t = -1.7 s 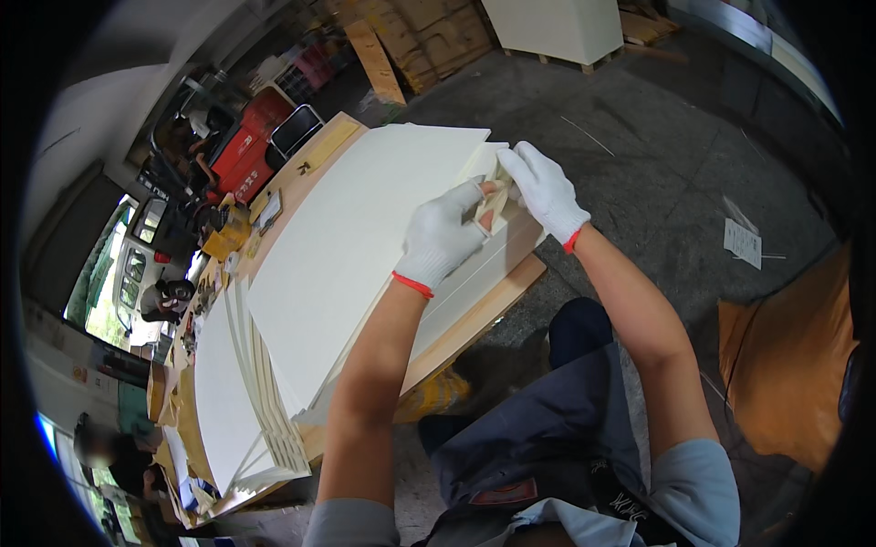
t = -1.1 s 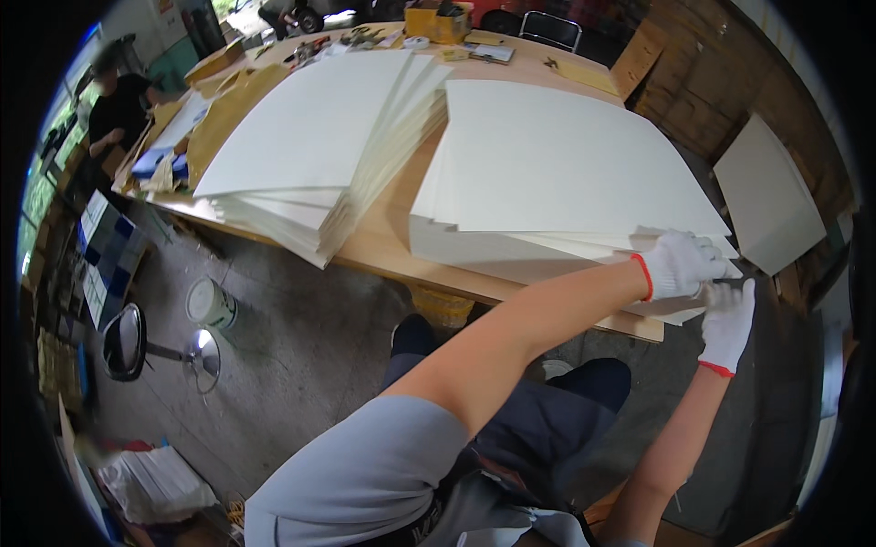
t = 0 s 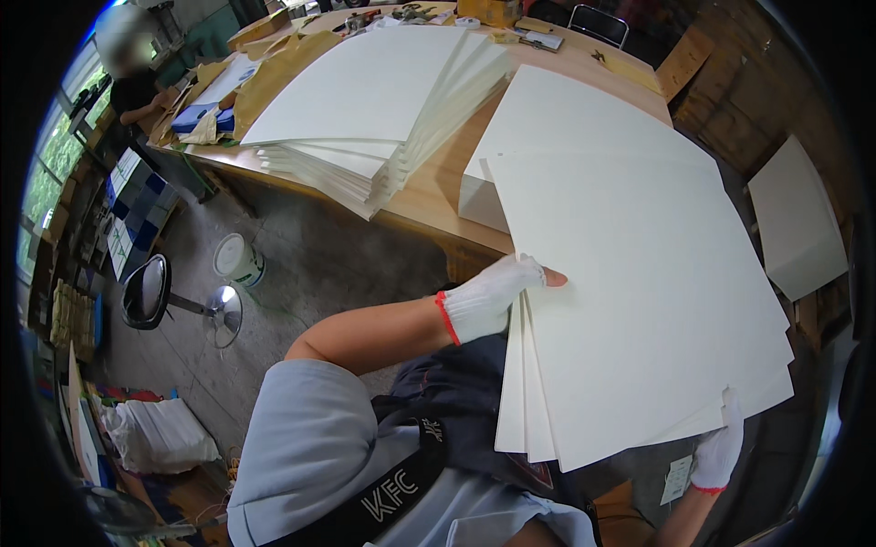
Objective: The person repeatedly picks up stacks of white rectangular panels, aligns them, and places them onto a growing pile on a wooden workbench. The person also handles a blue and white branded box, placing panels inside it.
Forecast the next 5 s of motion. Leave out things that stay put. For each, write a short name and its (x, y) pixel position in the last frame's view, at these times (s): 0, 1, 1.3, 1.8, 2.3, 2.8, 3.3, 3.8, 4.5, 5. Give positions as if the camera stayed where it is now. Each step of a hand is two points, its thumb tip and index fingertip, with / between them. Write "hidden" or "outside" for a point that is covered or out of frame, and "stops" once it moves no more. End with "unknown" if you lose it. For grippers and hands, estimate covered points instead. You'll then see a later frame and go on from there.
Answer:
bundle of white panels: (632, 294) (367, 48) (371, 79) (374, 69) stops
bundle of white panels: (582, 120) (582, 120) (582, 120) (582, 120) (582, 120) (696, 183) (700, 187) stops
left hand: (562, 265)/(563, 274) (291, 110)/(299, 106) (296, 120)/(302, 119) (268, 131)/(247, 121) (695, 232)/(702, 225) (698, 244)/(708, 240) (707, 264)/(713, 241) (709, 260)/(716, 243) (715, 250)/(723, 241) (710, 270)/(718, 246)
right hand: (734, 393)/(723, 377) (404, 86)/(405, 103) (404, 98)/(409, 121) (494, 209)/(475, 204) (732, 278)/(728, 303) (751, 248)/(734, 267) (755, 260)/(733, 267) stops

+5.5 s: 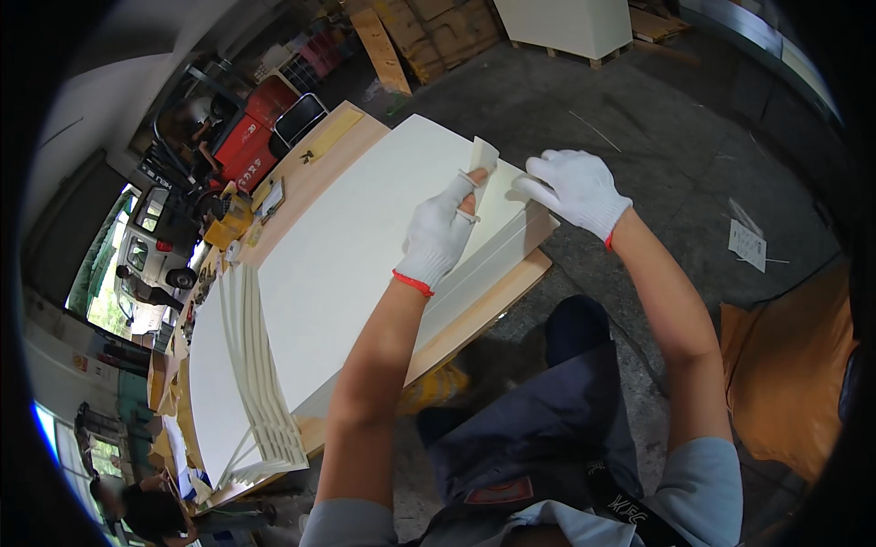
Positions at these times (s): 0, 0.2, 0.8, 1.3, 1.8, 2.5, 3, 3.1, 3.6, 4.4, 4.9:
left hand: (471, 197)/(476, 174) (475, 200)/(485, 182) (490, 215)/(479, 183) (489, 223)/(500, 181) (478, 192)/(471, 167) (490, 209)/(478, 183) (494, 212)/(484, 187) (493, 212)/(482, 187) (486, 209)/(482, 186) (483, 201)/(492, 186) (492, 216)/(492, 190)
right hand: (522, 187)/(542, 178) (498, 156)/(517, 173) (509, 150)/(517, 175) (539, 164)/(555, 178) (504, 185)/(526, 171) (507, 151)/(514, 174) (509, 152)/(517, 171) (508, 152)/(517, 173) (510, 152)/(518, 173) (523, 187)/(534, 178) (513, 159)/(522, 179)

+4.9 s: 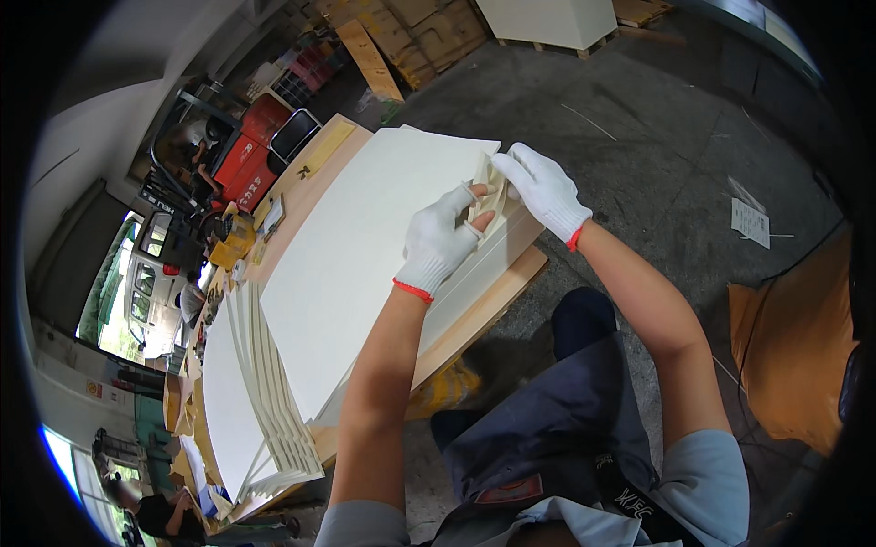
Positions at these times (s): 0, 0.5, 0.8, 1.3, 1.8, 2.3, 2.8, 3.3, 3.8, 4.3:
bundle of white panels: (356, 246) (354, 246) (347, 245) (350, 244) (350, 242) (351, 243) (350, 242) (350, 242) (350, 244) (349, 263)
left hand: (483, 217)/(481, 191) (478, 223)/(477, 185) (477, 198)/(465, 178) (481, 209)/(468, 187) (471, 202)/(470, 181) (486, 214)/(473, 188) (482, 209)/(478, 193) (485, 211)/(481, 186) (490, 217)/(483, 187) (478, 229)/(474, 203)
right hand: (497, 158)/(511, 177) (508, 194)/(534, 197) (504, 192)/(529, 184) (492, 156)/(494, 167) (493, 157)/(495, 163) (496, 156)/(496, 163) (497, 157)/(498, 160) (497, 156)/(501, 163) (500, 155)/(505, 164) (481, 172)/(470, 189)

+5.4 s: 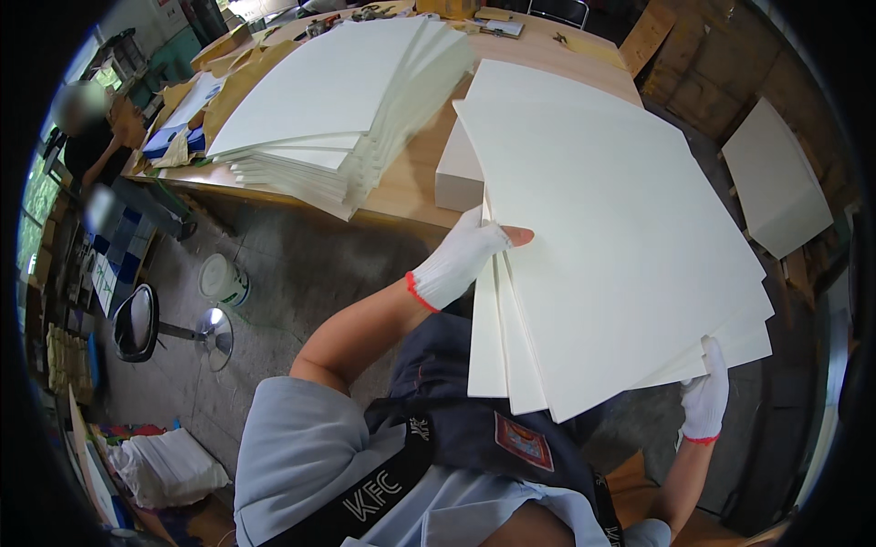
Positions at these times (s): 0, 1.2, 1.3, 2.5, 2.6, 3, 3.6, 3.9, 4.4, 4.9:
bundle of white panels: (609, 246) (350, 77) (342, 75) (340, 66) stops
bundle of white panels: (541, 82) (541, 82) (541, 82) (541, 82) (541, 82) (679, 168) stops
left hand: (529, 232)/(524, 217) (285, 120)/(290, 118) (279, 121)/(284, 118) (677, 220)/(678, 214) (674, 219)/(674, 212) (676, 222)/(684, 214) (684, 230)/(690, 212) (680, 226)/(685, 210) (686, 221)/(692, 211) (683, 235)/(683, 216)
right hand: (713, 343)/(702, 328) (376, 91)/(371, 99) (372, 92)/(367, 101) (707, 249)/(709, 268) (707, 244)/(711, 258) (725, 214)/(706, 233) (729, 225)/(708, 234) stops

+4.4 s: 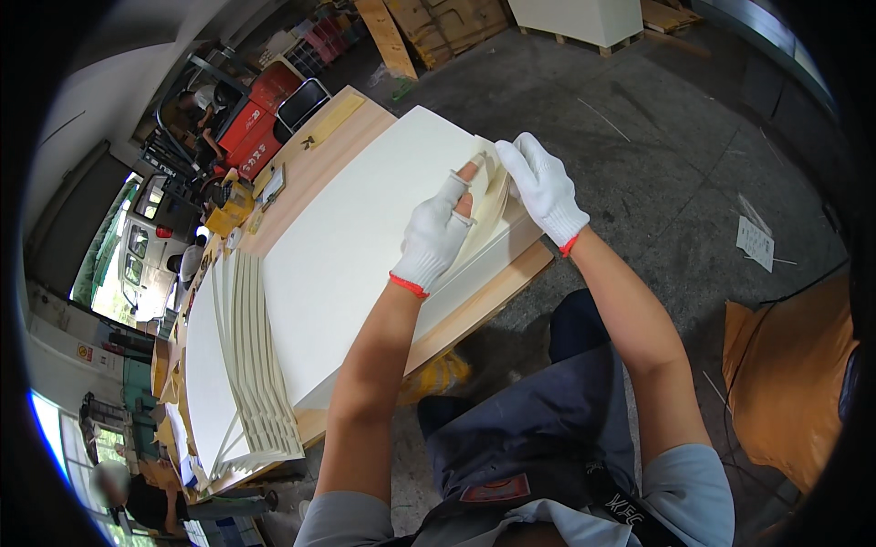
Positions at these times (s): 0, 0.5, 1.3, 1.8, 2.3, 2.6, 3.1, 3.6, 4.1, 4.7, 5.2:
left hand: (474, 198)/(473, 176) (490, 209)/(477, 187) (487, 218)/(492, 172) (491, 186)/(485, 156) (496, 211)/(486, 182) (489, 200)/(481, 173) (496, 212)/(485, 185) (496, 210)/(490, 185) (485, 202)/(489, 183) (501, 218)/(498, 188) (494, 221)/(491, 193)
right hand: (504, 144)/(515, 170) (506, 144)/(516, 169) (528, 162)/(555, 181) (511, 183)/(535, 175) (512, 148)/(515, 169) (513, 151)/(514, 167) (516, 150)/(514, 162) (515, 151)/(515, 165) (513, 152)/(516, 165) (520, 153)/(522, 166) (523, 194)/(552, 197)

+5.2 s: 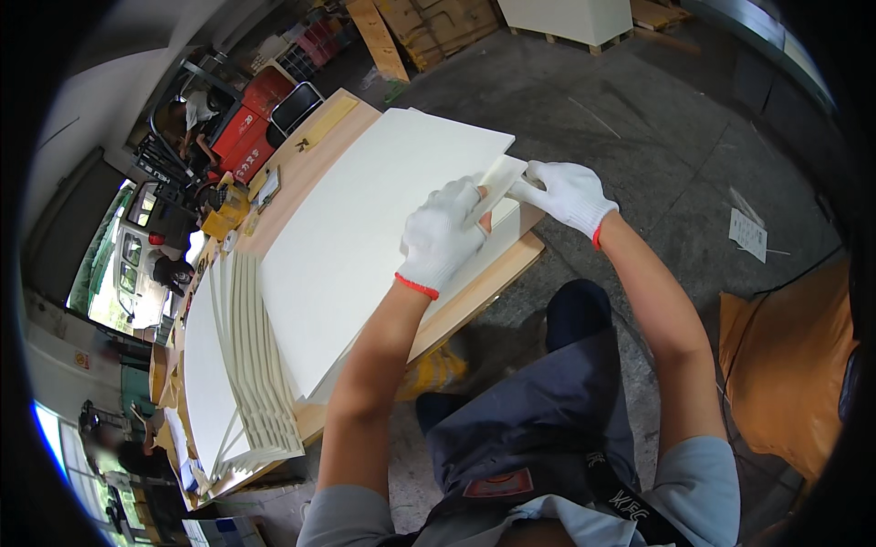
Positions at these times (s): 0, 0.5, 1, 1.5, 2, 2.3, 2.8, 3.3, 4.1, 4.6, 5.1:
bundle of white panels: (359, 227) (353, 224) (353, 225) (354, 224) (354, 223) (355, 223) (355, 223) (355, 222) (358, 241) (342, 247) (381, 288)
left hand: (484, 214)/(480, 187) (481, 195)/(474, 171) (485, 206)/(474, 181) (487, 206)/(478, 185) (489, 208)/(478, 183) (483, 204)/(480, 179) (490, 209)/(480, 187) (481, 200)/(481, 180) (493, 210)/(503, 183) (430, 347)/(432, 338) (364, 374)/(374, 351)
right hand: (511, 188)/(540, 190) (492, 162)/(502, 161) (506, 149)/(500, 155) (505, 149)/(501, 156) (505, 150)/(500, 154) (506, 148)/(501, 154) (506, 149)/(501, 152) (506, 149)/(507, 156) (545, 147)/(537, 142) (415, 232)/(416, 232) (503, 220)/(494, 225)

